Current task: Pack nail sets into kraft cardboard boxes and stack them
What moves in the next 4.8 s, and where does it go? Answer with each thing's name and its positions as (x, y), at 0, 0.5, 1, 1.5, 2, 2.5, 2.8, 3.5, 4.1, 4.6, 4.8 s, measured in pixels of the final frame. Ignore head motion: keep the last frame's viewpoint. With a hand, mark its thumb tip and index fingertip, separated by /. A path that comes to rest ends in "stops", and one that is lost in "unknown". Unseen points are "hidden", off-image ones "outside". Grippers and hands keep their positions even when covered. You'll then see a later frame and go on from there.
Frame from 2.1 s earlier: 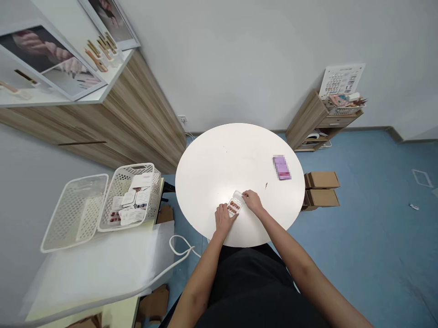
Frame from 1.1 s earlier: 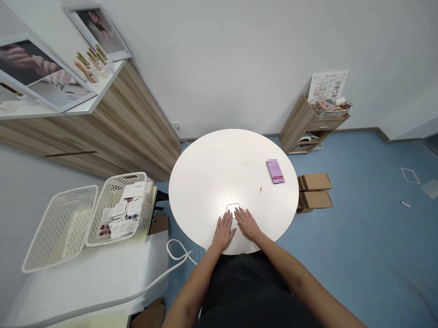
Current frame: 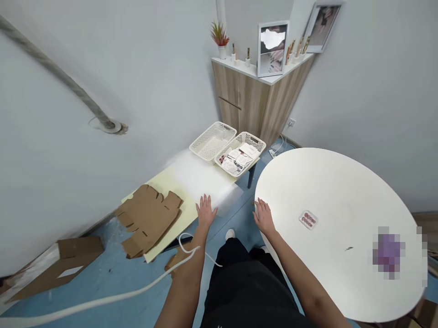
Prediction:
clear plastic case of press-on nails: (309, 220) (309, 220) (309, 220) (309, 220) (309, 220) (309, 220) (306, 215) (328, 229) (317, 234) (313, 236) (313, 236)
white foam wrapping sheet: (202, 179) (193, 179) (191, 176) (199, 179) (278, 204) (289, 211) (278, 196) (325, 223) (329, 226) stops
left hand: (216, 205)/(210, 196) (209, 195)/(211, 196) (207, 193)/(213, 194) (217, 199)/(221, 200) (276, 230)/(279, 232) (263, 222)/(267, 224) (261, 220)/(267, 213) (297, 252)/(308, 240) (292, 240)/(296, 240) (297, 235)/(301, 237) (300, 223)/(304, 220)
right hand: (255, 212)/(254, 202) (226, 206)/(223, 195) (222, 198)/(219, 183) (232, 193)/(227, 193) (301, 233)/(295, 226) (317, 235)/(318, 221) (303, 225)/(309, 212) (322, 233)/(330, 224) (312, 244)/(316, 239) (322, 252)/(318, 252) (324, 244)/(323, 248)

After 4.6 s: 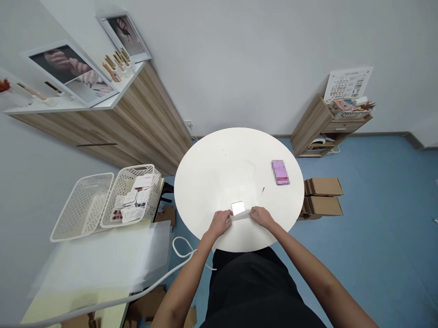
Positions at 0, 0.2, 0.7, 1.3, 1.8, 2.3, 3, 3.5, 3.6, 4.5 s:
left hand: (229, 219)/(233, 216) (224, 208)/(227, 202) (234, 216)/(241, 205) (237, 216)/(240, 211) (234, 201)/(236, 198) (241, 214)/(242, 203) (229, 216)/(236, 203) (225, 209)/(224, 209) unknown
right hand: (252, 213)/(251, 215) (250, 205)/(252, 208) (253, 205)/(250, 199) (247, 212)/(245, 211) (247, 201)/(249, 194) (257, 203)/(262, 205) (243, 210)/(240, 211) (245, 210)/(238, 202) (245, 209)/(238, 203) (244, 216)/(237, 208)

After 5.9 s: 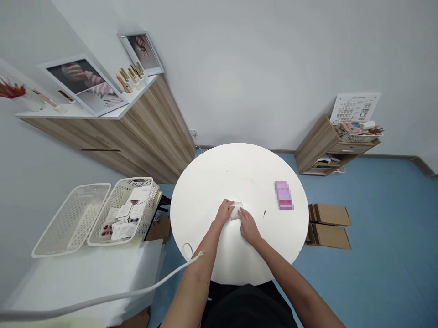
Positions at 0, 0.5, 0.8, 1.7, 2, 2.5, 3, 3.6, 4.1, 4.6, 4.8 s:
kraft cardboard mailer box: hidden outside outside outside outside outside outside (213, 237) (209, 232) (197, 228) (195, 227)
left hand: (233, 206)/(236, 202) (230, 225)/(229, 211) (187, 252)/(180, 239) outside outside outside outside (207, 258)/(216, 247) (199, 258)/(207, 250) (199, 251)/(204, 249) (197, 252)/(202, 252)
right hand: (246, 225)/(239, 211) (245, 223)/(237, 211) (219, 230)/(209, 218) outside outside outside outside (231, 243)/(221, 236) (222, 252)/(217, 249) (206, 248)/(206, 249) (214, 231)/(214, 225)

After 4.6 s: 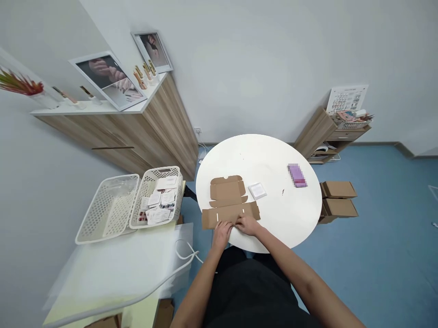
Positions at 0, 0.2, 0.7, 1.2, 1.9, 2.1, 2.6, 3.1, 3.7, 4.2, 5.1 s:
left hand: (231, 226)/(235, 225) (229, 228)/(233, 228) (231, 227)/(235, 228) (232, 221)/(229, 199) (234, 228)/(231, 208) (235, 228)/(232, 208) (235, 225)/(232, 201) (240, 225)/(233, 203) (237, 233)/(232, 204) stops
right hand: (237, 223)/(236, 225) (242, 208)/(241, 204) (241, 196)/(243, 194) (241, 197)/(240, 197) (238, 193)/(241, 189) (237, 193)/(238, 194) (239, 199)/(240, 202) (243, 206)/(243, 209) (246, 204)/(247, 208) (251, 218)/(251, 219) (246, 211)/(245, 215)

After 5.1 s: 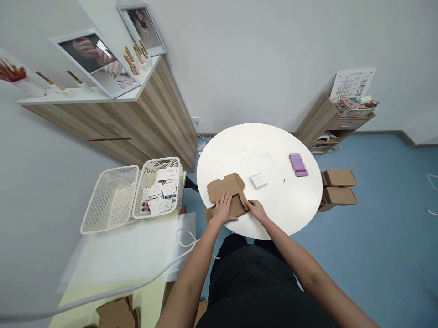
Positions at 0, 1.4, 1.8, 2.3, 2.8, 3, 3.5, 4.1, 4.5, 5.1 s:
kraft cardboard mailer box: (228, 198) (235, 192) stops
left hand: (238, 219)/(233, 194) (233, 204)/(230, 192) (222, 209)/(222, 214) (227, 205)/(228, 208) (225, 200)/(226, 202) (228, 202)/(228, 203) (215, 205)/(219, 208) (233, 200)/(227, 202) (230, 201)/(226, 202) (225, 201)/(226, 201)
right hand: (247, 200)/(246, 205) (241, 212)/(238, 190) stops

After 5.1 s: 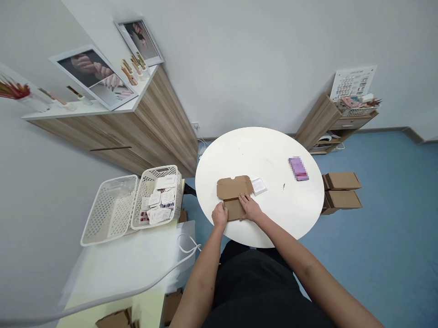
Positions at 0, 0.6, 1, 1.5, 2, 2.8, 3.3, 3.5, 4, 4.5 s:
white foam wrapping sheet: (259, 186) (259, 186) (259, 186) (256, 185) (261, 177) (269, 194) (272, 194) (272, 194) (272, 194) hidden
kraft cardboard mailer box: (234, 199) (235, 199) (234, 197) (228, 192) (239, 190) (264, 185) (264, 187) (265, 186) (267, 190) (269, 201)
left hand: (224, 208)/(225, 208) (226, 202)/(225, 201) (229, 209)/(223, 198) (231, 212)/(222, 195) (241, 212)/(231, 193) (262, 203)/(258, 186) (247, 176)/(242, 175) (249, 177)/(244, 174) (255, 184)/(249, 173) (256, 211)/(255, 200)
right hand: (240, 222)/(237, 197) (241, 219)/(236, 197) (241, 219)/(236, 196) (257, 184)/(261, 179) (261, 178)/(263, 177) (267, 192)/(268, 189) (278, 170)/(277, 170) (277, 171)/(276, 171) (279, 181)/(277, 175) (288, 207)/(280, 195)

